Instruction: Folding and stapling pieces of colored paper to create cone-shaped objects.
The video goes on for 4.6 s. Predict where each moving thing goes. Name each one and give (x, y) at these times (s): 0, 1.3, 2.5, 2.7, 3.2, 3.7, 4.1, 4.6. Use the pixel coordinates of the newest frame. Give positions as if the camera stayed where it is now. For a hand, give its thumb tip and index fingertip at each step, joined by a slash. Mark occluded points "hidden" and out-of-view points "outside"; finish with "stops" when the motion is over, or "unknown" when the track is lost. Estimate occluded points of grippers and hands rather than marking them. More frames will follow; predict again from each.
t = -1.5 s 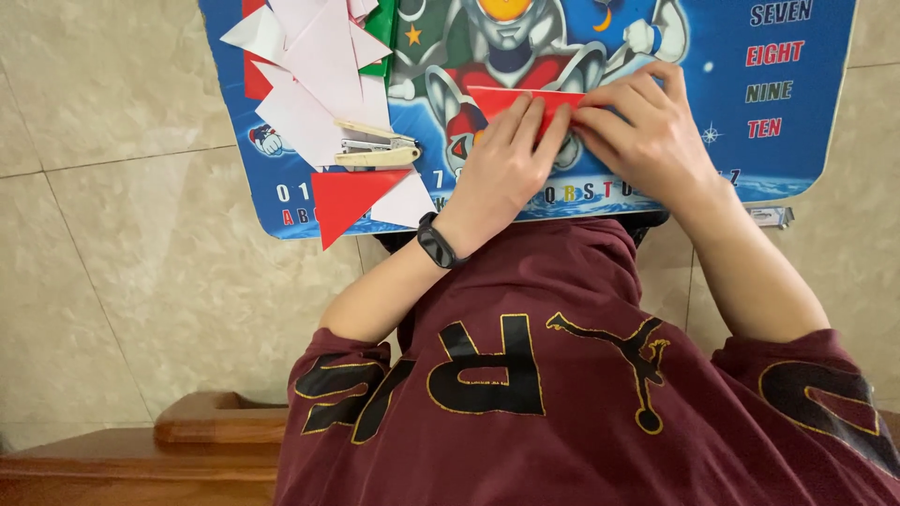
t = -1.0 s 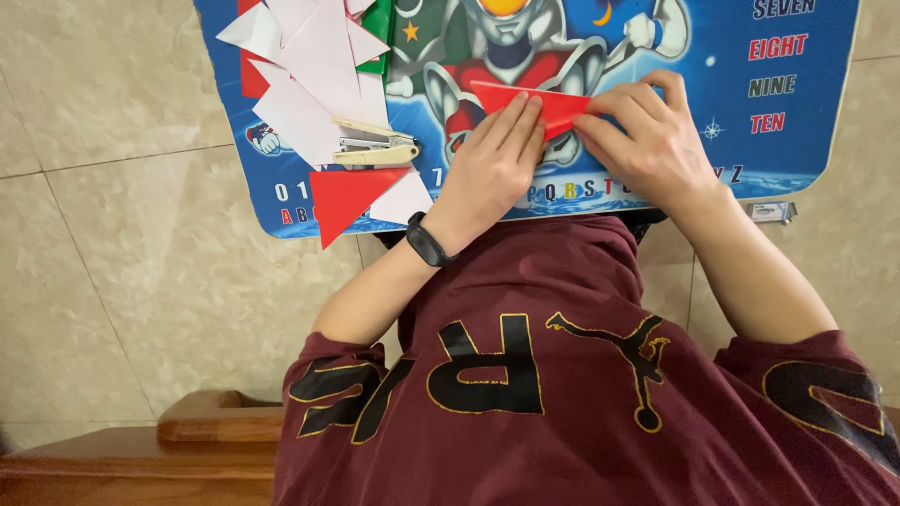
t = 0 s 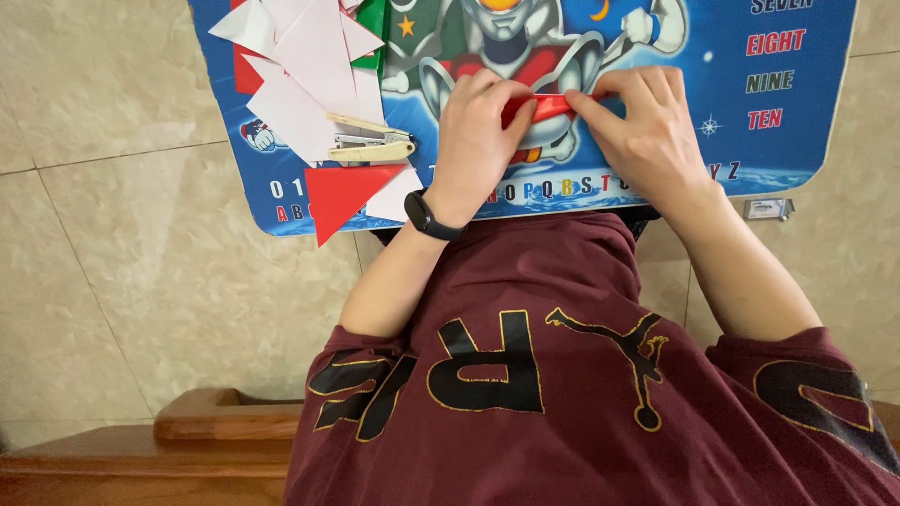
red paper folded into a cone: (546, 107) (548, 107) (546, 105) (546, 105) (548, 108) (529, 107) stops
left hand: (531, 103)/(527, 93) (531, 101)/(526, 96) (528, 103)/(524, 96) (527, 103)/(523, 96) (527, 107)/(526, 97) (515, 122)/(512, 100) (525, 162)/(503, 112) (550, 175)/(527, 108)
right hand: (597, 118)/(574, 98) (588, 149)/(585, 102) (619, 146)/(602, 101) (620, 146)/(601, 99) (629, 146)/(625, 105) (555, 156)/(542, 101) (555, 156)/(542, 102) (557, 157)/(553, 100)

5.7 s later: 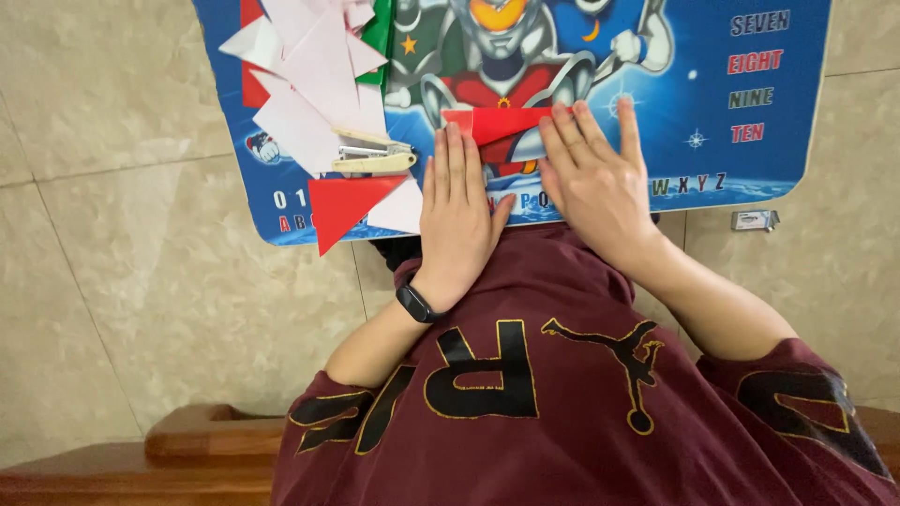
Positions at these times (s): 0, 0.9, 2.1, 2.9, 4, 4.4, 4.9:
red paper folded into a cone: (499, 122) (509, 98) (517, 94) (583, 136) (583, 109) (574, 144) (541, 116)
left hand: (513, 196)/(466, 135) (533, 156)/(533, 103) (515, 125)/(511, 113) (538, 147)/(538, 126) (564, 158)/(561, 119) (550, 154)/(545, 112) (513, 127)/(513, 117)
right hand: (545, 161)/(548, 119) (540, 152)/(549, 102) (549, 149)/(546, 115) (579, 142)/(584, 86) (575, 122)/(571, 106) (570, 143)/(564, 124) (554, 161)/(564, 125)

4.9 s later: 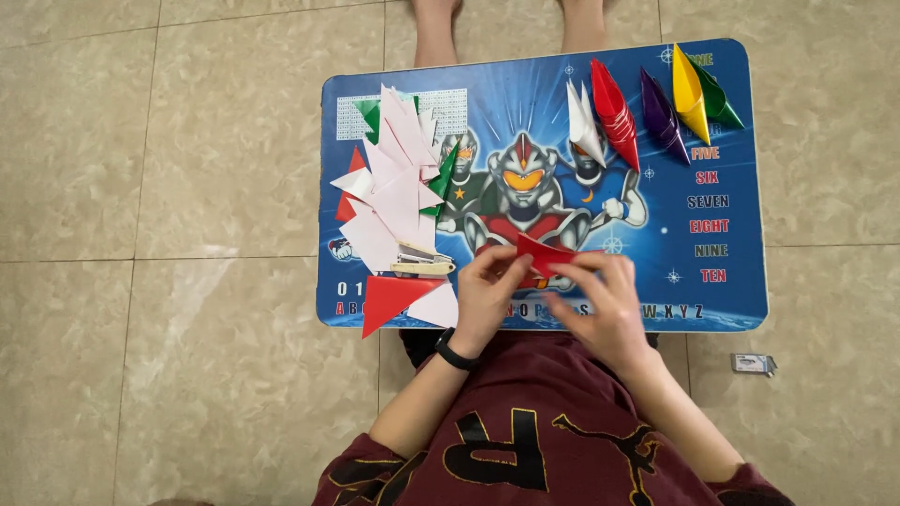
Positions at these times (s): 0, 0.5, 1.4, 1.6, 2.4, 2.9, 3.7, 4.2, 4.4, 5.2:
red paper folded into a cone: (544, 256) (563, 261) (558, 284) (564, 291) (562, 284) (552, 292) (572, 293) (574, 294) (572, 293) (559, 274)
left hand: (524, 262)/(525, 255) (538, 280)/(538, 263) (546, 289)/(554, 268) (549, 299)/(558, 280) (540, 283)/(547, 271) (525, 270)/(536, 256) (537, 295)/(539, 274) (546, 299)/(551, 278) (547, 296)/(551, 277) (540, 285)/(533, 244)
right hand: (552, 287)/(559, 262) (563, 280)/(565, 268) (563, 283)/(561, 271) (571, 280)/(572, 263) (573, 274)/(575, 253) (568, 291)/(556, 267) (583, 271)/(579, 267) (570, 285)/(560, 283) (569, 284)/(558, 279) (561, 292)/(561, 278)

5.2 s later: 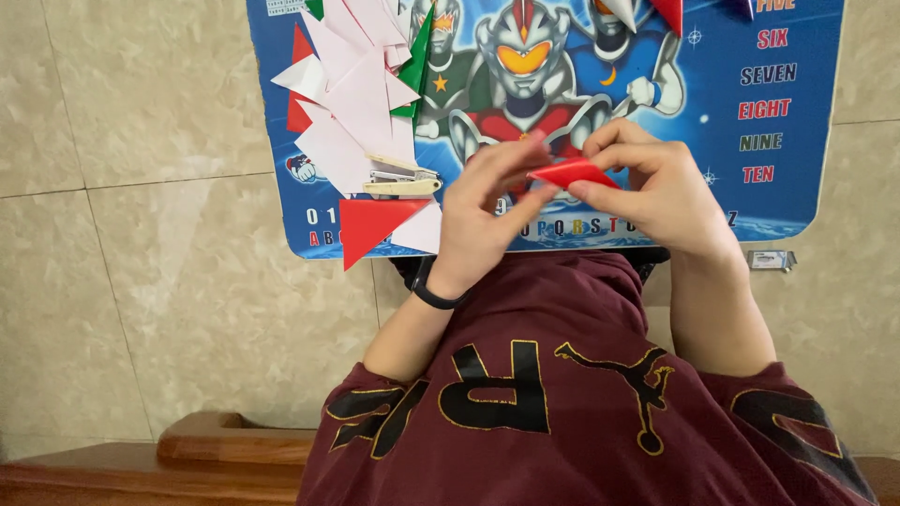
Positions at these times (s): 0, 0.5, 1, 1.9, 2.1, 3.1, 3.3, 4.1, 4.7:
red paper folded into a cone: (572, 174) (562, 168) (555, 167) (355, 191) (354, 190) (440, 170) (444, 170) (466, 180) (361, 140)
cream stapler: (401, 177) (401, 177) (401, 177) (384, 179) (404, 140) (463, 196) (464, 196) (480, 193) (450, 192)
left hand: (548, 191)/(539, 137) (531, 170)/(539, 143) (528, 174)/(526, 146) (313, 199)/(313, 180) (309, 199)/(309, 178) (423, 182)/(408, 156) (428, 182)/(413, 158) (473, 213)/(453, 179) (323, 160)/(331, 136)
right hand: (574, 195)/(574, 177) (560, 187)/(565, 175) (553, 190)/(554, 165) (406, 186)/(389, 156) (417, 163)/(422, 133) (481, 216)/(469, 164) (486, 218)/(471, 165) (493, 209)/(493, 172) (471, 209)/(457, 162)

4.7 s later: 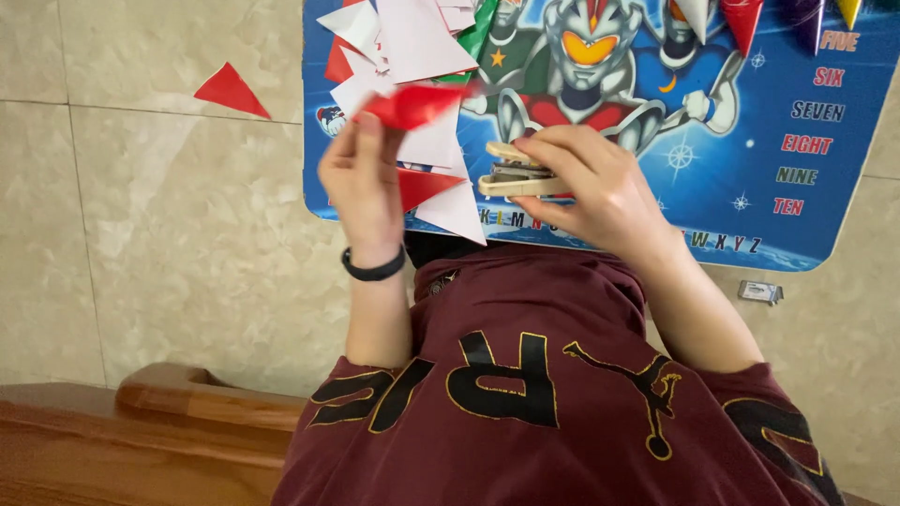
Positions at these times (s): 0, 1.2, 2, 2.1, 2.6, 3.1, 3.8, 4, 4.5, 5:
red paper folded into a cone: (413, 107) (570, 136) (603, 141) (595, 137) (549, 117) (540, 116) (558, 97) (513, 99) (527, 96) (550, 104)
stack of red paper cones: (741, 18) (741, 18) (741, 18) (741, 18) (741, 18) (745, 26) (725, 45) (660, 59) (588, 97) (586, 99)
left hand: (372, 120)/(381, 96) (512, 156)/(515, 125) (566, 194)/(565, 138) (561, 188)/(564, 147) (540, 158)/(545, 136) (545, 160)/(549, 152) (572, 153)/(556, 117) (544, 149)/(529, 128) (566, 143)/(557, 127) (584, 153)/(585, 139)
right hand: (520, 198)/(522, 145) (551, 162)/(543, 148) (589, 191)/(585, 167) (594, 192)/(588, 164) (672, 101)/(667, 88) (719, 45)/(779, 17) (706, 106)/(710, 100) (666, 133)/(683, 123) (628, 156)/(649, 146) (627, 155)/(648, 147)

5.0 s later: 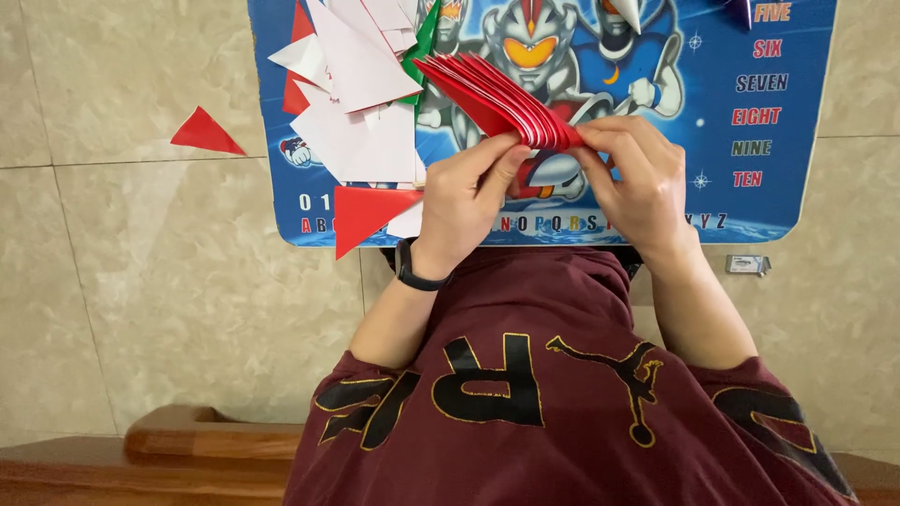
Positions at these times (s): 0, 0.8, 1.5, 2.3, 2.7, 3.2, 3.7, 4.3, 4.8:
stack of red paper cones: (506, 104) outside (671, 3) stops
green folded paper: (419, 49) (419, 49) (419, 49) (522, 95) (541, 89) (543, 108) (538, 128) (525, 136) (542, 124)
left hand: (522, 153)/(522, 139) (352, 128)/(346, 108) (411, 114)/(400, 109) (475, 131)/(468, 123) (488, 137)/(481, 108) (484, 131)/(485, 103) (487, 148)/(490, 119) (486, 150)/(492, 151) (513, 152)/(506, 108)
right hand: (570, 148)/(586, 138) (682, 29)/(702, 24) (549, 107)/(553, 103) (527, 108)/(521, 96) (542, 86)/(540, 103) (550, 100)/(545, 110) (544, 132)/(543, 135) (544, 147)/(543, 140) (555, 131)/(546, 132)

